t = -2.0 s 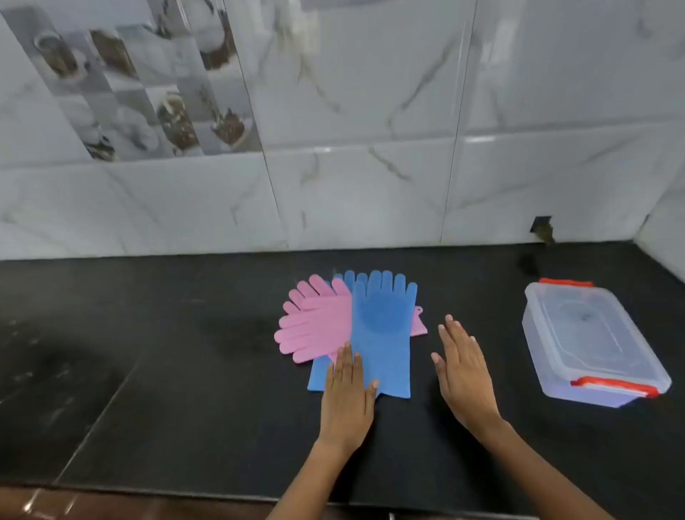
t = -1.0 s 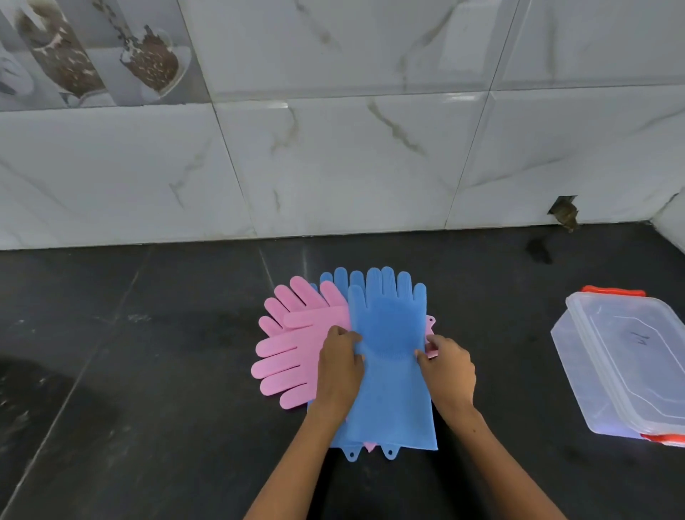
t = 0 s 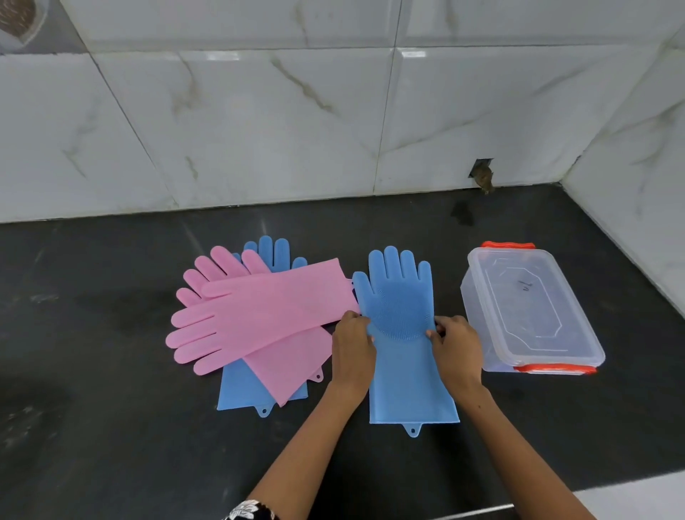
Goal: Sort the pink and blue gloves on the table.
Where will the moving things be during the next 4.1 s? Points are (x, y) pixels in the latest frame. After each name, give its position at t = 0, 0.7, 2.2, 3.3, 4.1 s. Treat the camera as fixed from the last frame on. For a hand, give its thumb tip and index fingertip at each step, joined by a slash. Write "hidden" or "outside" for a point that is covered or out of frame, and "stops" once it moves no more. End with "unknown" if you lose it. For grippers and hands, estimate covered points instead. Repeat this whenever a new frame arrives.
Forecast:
blue silicone glove: (244, 384) (244, 384) (244, 384) (244, 384) (263, 329)
pink silicone glove: (265, 310) (268, 310) (16, 485) stops
pink silicone glove: (284, 359) (284, 359) (254, 316) (99, 412) (93, 418)
left hand: (370, 329)/(369, 319) (239, 362)/(231, 337) (168, 312)/(161, 321) (12, 408)/(19, 392) (228, 340)/(233, 329)
right hand: (430, 328)/(431, 320) (313, 332)/(305, 312) (225, 365)/(239, 346) (45, 491)/(56, 459) (295, 347)/(296, 340)

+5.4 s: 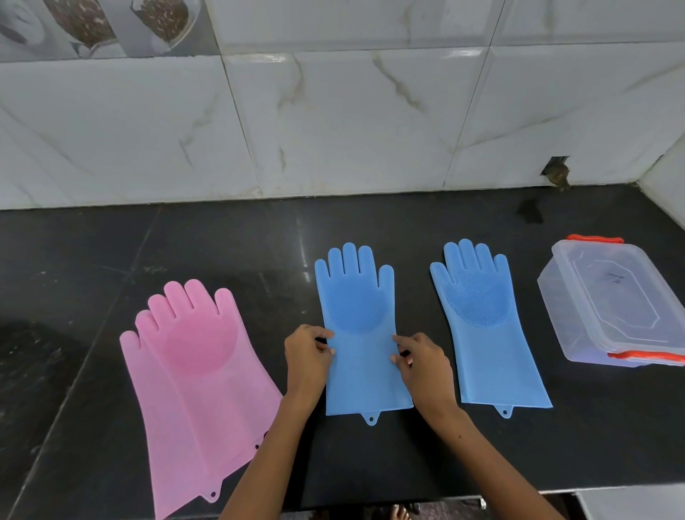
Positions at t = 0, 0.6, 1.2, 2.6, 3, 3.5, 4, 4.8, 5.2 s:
blue silicone glove: (488, 327) (488, 327) (487, 324) (455, 326) (455, 325) (467, 340) (469, 337) (359, 337) (358, 340)
left hand: (330, 347)/(329, 334) (342, 329)/(336, 321) (462, 308)/(455, 305) (416, 303)/(416, 298) (421, 303)/(416, 296) (488, 301)/(479, 304) (476, 285)/(472, 283) (321, 314)/(315, 313) (321, 296)/(313, 295)
right hand: (394, 352)/(394, 330) (426, 344)/(430, 328) (453, 351)/(459, 347) (482, 308)/(483, 297) (480, 307)/(484, 296) (497, 359)/(505, 349) (498, 365)/(498, 349) (337, 383)/(343, 365) (393, 295)/(397, 291)

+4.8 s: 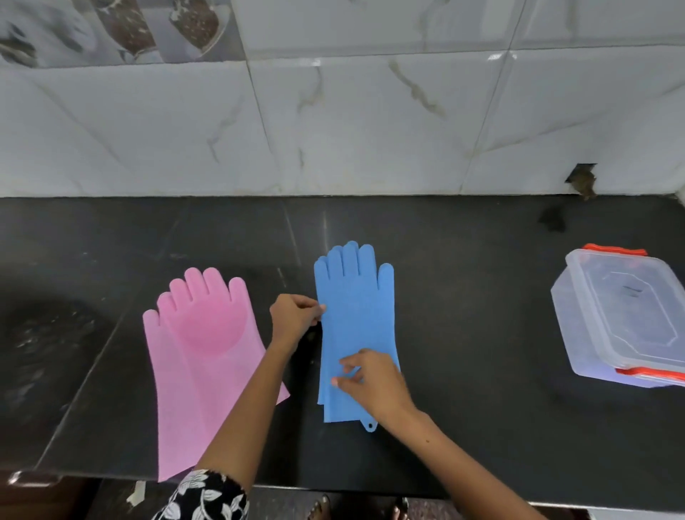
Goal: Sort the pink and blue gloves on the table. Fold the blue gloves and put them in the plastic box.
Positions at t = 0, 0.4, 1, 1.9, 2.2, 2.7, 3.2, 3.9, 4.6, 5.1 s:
blue silicone glove: (359, 332) (359, 335) (356, 325) (352, 325) (353, 325) (358, 325) (359, 328) (359, 338) (359, 337) (358, 295)
blue silicone glove: (322, 386) (322, 386) hidden hidden hidden hidden hidden hidden hidden (357, 301)
left hand: (324, 308)/(320, 306) (326, 291)/(319, 289) (323, 272)/(319, 264) (328, 342)/(324, 335) (326, 340)/(325, 340) (335, 344)/(332, 341) (331, 330)/(325, 321) (313, 328)/(323, 309) (303, 381)/(325, 361) (323, 309)/(326, 317)
right hand: (333, 374)/(341, 358) (396, 294)/(402, 291) (391, 265)/(391, 265) (384, 362)/(389, 356) (388, 360)/(390, 358) (403, 360)/(401, 360) (393, 331)/(405, 333) (411, 336)/(407, 321) (407, 356)/(389, 345) (395, 303)/(396, 311)

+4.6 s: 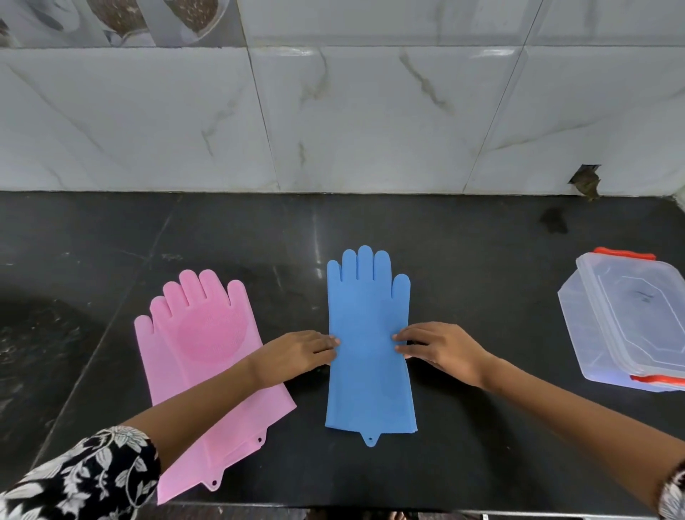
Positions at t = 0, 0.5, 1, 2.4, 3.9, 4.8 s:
blue silicone glove: (368, 343) (367, 300) (371, 302) stops
clear plastic box with red latches: (624, 327) (624, 327) (624, 327) (624, 327) (564, 313) (531, 325)
clear plastic lid: (640, 313) (640, 313) (640, 313) (640, 313) (573, 294) (535, 309)
left hand: (310, 390)/(333, 369) (331, 314)/(334, 323) (337, 307)/(337, 313) (354, 301)/(349, 270) (570, 330)/(555, 315) (532, 373)/(525, 341)
right hand: (418, 362)/(399, 352) (405, 308)/(405, 316) (411, 315)/(410, 319) (381, 308)/(386, 273) (597, 344)/(580, 314) (618, 314)/(607, 324)

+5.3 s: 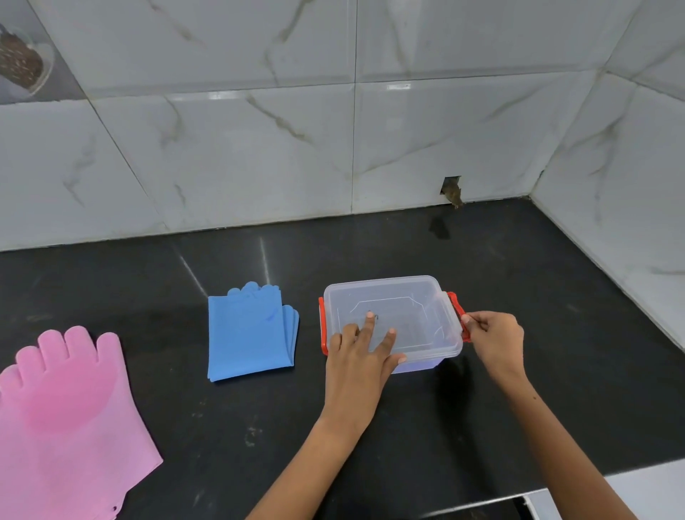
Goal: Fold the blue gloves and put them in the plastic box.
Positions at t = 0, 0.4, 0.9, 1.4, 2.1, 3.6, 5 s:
clear plastic box with red latches: (391, 331) (384, 332) (383, 333) (384, 344) (384, 347) (384, 349) (394, 339)
clear plastic lid: (392, 317) (384, 318) (383, 320) (384, 332) (385, 334) (374, 247) (373, 268)
left hand: (391, 379)/(385, 345) (372, 333)/(363, 311) (326, 316)/(334, 323) (324, 348)/(313, 321) (331, 359)/(332, 339) (332, 247)/(326, 250) (358, 357)/(346, 314)
right hand: (466, 315)/(457, 323) (430, 327)/(424, 300) (432, 325)/(425, 306) (435, 343)/(424, 314) (424, 380)/(405, 304) (455, 224)/(426, 258) (449, 359)/(454, 321)

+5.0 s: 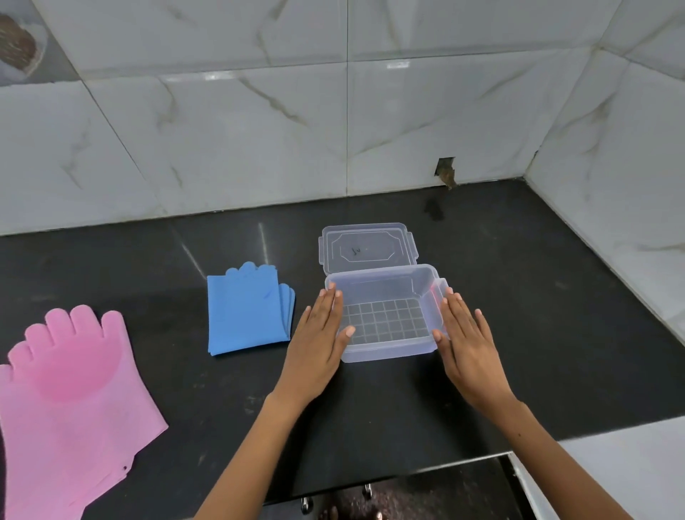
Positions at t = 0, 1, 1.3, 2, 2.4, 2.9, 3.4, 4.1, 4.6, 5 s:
blue silicone glove: (247, 311) (261, 316) (253, 310) (265, 323) (267, 327) (267, 325) (254, 317) (377, 272) (402, 295) (408, 299)
blue silicone glove: (252, 313) (265, 319) (255, 311) (260, 327) (261, 332) (260, 330) (247, 322) (374, 277) (402, 300) (408, 304)
clear plastic box with red latches: (385, 314) (402, 313) stops
left hand: (350, 329)/(338, 289) (272, 288)/(270, 263) (239, 285)/(242, 262) (233, 314)/(214, 309) (231, 324)/(225, 311) (224, 316)/(218, 305) (209, 307)/(205, 294) (334, 261)/(329, 246) (366, 291)/(352, 272) (371, 294)/(358, 279)
right hand: (436, 330)/(442, 295) (318, 325)/(314, 298) (259, 366)/(253, 336) (308, 349)/(294, 326) (291, 323)/(299, 302) (288, 321)/(301, 298) (277, 310)/(291, 285) (413, 264)/(415, 238) (437, 288)/(435, 264) (440, 291)/(440, 267)

